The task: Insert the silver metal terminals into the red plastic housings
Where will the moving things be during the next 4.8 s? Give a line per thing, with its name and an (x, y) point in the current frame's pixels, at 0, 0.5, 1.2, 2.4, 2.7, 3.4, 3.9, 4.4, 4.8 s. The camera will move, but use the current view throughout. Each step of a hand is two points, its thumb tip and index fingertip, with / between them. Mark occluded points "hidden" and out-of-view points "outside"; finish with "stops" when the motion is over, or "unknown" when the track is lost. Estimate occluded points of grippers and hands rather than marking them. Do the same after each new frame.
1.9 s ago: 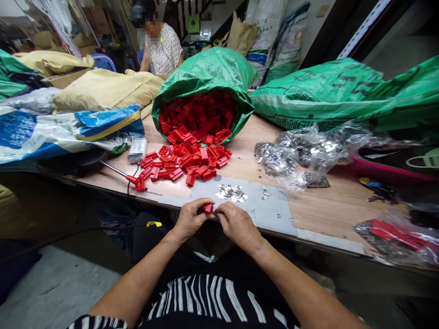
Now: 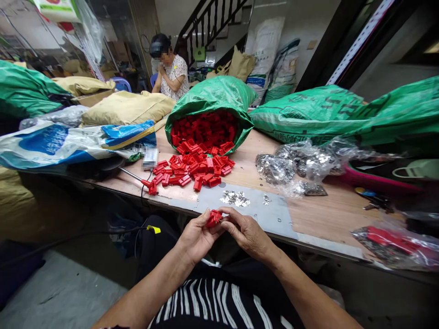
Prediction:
red plastic housing: (153, 187) (153, 187) (153, 187) (157, 189) (189, 211) (214, 230) (217, 224) (221, 225) (224, 227)
left hand: (210, 209)/(216, 211) (208, 210)/(215, 211) (209, 215)/(213, 219) (202, 235)/(203, 230) (192, 224)/(202, 226) (211, 226)/(216, 221) (213, 219)/(221, 215) (216, 217)/(221, 213) (224, 228)/(225, 216)
right hand: (223, 221)/(215, 211) (224, 222)/(216, 211) (216, 228)/(215, 221) (162, 209)/(158, 202) (196, 234)/(188, 226) (249, 205)/(246, 203) stops

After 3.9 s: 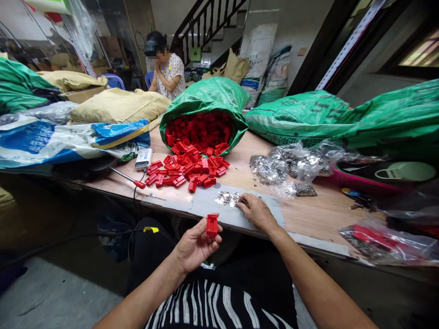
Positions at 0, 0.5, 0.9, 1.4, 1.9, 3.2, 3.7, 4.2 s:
red plastic housing: (212, 226) (216, 226) (219, 228) (219, 224) (220, 227) (224, 231) (222, 229) (218, 224)
small yellow-handled screwdriver: hidden hidden hidden (246, 212) (237, 217) (237, 229) (252, 213) (263, 200)
left hand: (207, 220)/(216, 216) (211, 218)/(216, 214) (219, 229)/(220, 217) (218, 226)/(218, 214) (227, 237)/(224, 215) (225, 236)/(223, 220) (222, 234)/(218, 219) (222, 229)/(216, 217)
right hand: (240, 203)/(240, 204) (243, 202)/(240, 201) (242, 204)/(239, 203) (234, 209)/(236, 209) (226, 219)/(228, 220) (226, 232)/(231, 231) (262, 206)/(259, 204) (256, 202)/(257, 203)

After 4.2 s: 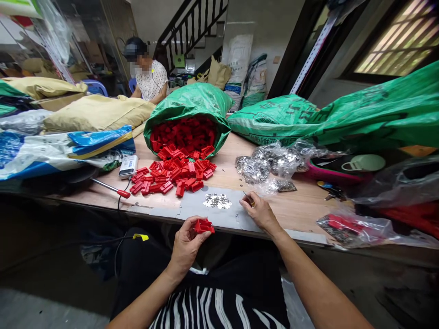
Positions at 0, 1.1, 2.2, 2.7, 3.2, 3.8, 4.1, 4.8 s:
red plastic housing: (204, 227) (202, 225) (203, 229) (205, 231) (208, 235) (197, 212) stops
small yellow-handled screwdriver: (248, 198) (220, 220) (223, 225) (228, 222) (225, 225) (214, 212) (218, 218) hidden
left hand: (209, 231)/(204, 219) (208, 231)/(203, 217) (208, 234)/(205, 219) (209, 236)/(207, 221) (213, 241)/(212, 226) (200, 216)/(204, 201) (202, 219)/(205, 203) (201, 219)/(206, 208)
right hand: (242, 201)/(243, 201) (213, 217)/(215, 219) (217, 224)/(212, 223) (215, 222)/(218, 226) (212, 228)/(218, 230) (213, 215)/(207, 207) (212, 219)/(207, 217) (212, 221)/(206, 221)

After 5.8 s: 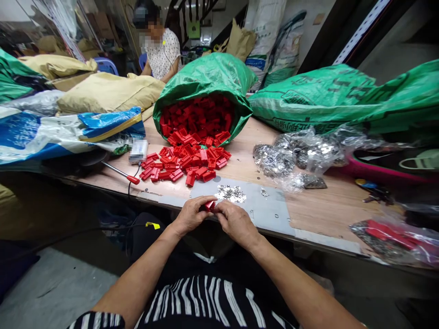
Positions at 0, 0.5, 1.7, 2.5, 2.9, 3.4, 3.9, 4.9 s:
red plastic housing: (209, 206) (206, 212) (205, 221) (206, 229) hidden hidden hidden hidden
red plastic housing: (190, 179) (190, 179) (190, 179) (190, 179) (190, 179) (186, 192) (209, 232) (211, 236)
left hand: (212, 212)/(218, 199) (214, 218)/(210, 207) (201, 210)/(207, 214) (202, 220)/(205, 226) (204, 226)/(202, 220) (191, 220)/(186, 212) (213, 237)/(212, 224) (214, 241)/(212, 228)
right hand: (217, 213)/(213, 213) (234, 217)/(229, 212) (218, 223)/(210, 212) (210, 228)/(208, 222) (194, 201)/(189, 191) (186, 206)/(181, 196) (254, 204)/(250, 201) (263, 193)/(263, 195)

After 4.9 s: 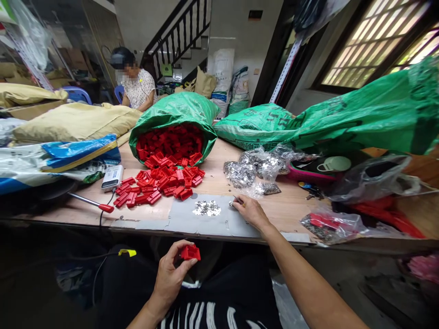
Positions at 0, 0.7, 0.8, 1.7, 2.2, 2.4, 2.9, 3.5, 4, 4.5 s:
red plastic housing: (190, 252) (190, 253) (190, 254) (192, 255) (193, 255) (192, 254) (205, 246) (203, 255) (204, 257) (195, 243)
small yellow-handled screwdriver: hidden hidden hidden hidden hidden hidden (224, 225) (217, 247) (218, 248) (221, 239)
silver metal terminal: hidden hidden hidden hidden hidden hidden (211, 230) (206, 245) (206, 247) hidden
left hand: (194, 258)/(191, 245) (195, 259)/(191, 245) (194, 258)/(191, 245) (196, 260)/(193, 247) (197, 259)/(193, 246) (196, 259)/(193, 247) (202, 233)/(205, 236) (204, 244)/(202, 250) (205, 246)/(204, 252) (201, 248)/(193, 229)
right hand: (234, 203)/(234, 205) (233, 216)/(230, 216) (232, 216)/(231, 218) (231, 219)/(227, 218) (230, 210)/(229, 211) (230, 209)/(229, 210) (213, 227)/(213, 229) (210, 247)/(210, 249) (210, 248)/(211, 251) (215, 241)/(213, 242)

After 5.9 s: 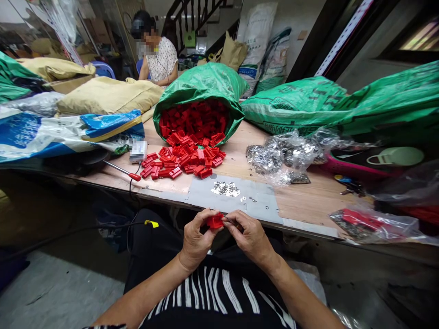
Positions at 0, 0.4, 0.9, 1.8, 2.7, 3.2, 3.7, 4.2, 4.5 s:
red plastic housing: (215, 220) (214, 221) (216, 224) stops
right hand: (226, 221)/(223, 224) (228, 221)/(225, 220) (227, 219)/(229, 224) (227, 223)/(230, 228) (230, 226)/(232, 231) (231, 226)/(233, 231) (230, 228)/(233, 233) (230, 221)/(234, 229) (225, 223)/(231, 229)

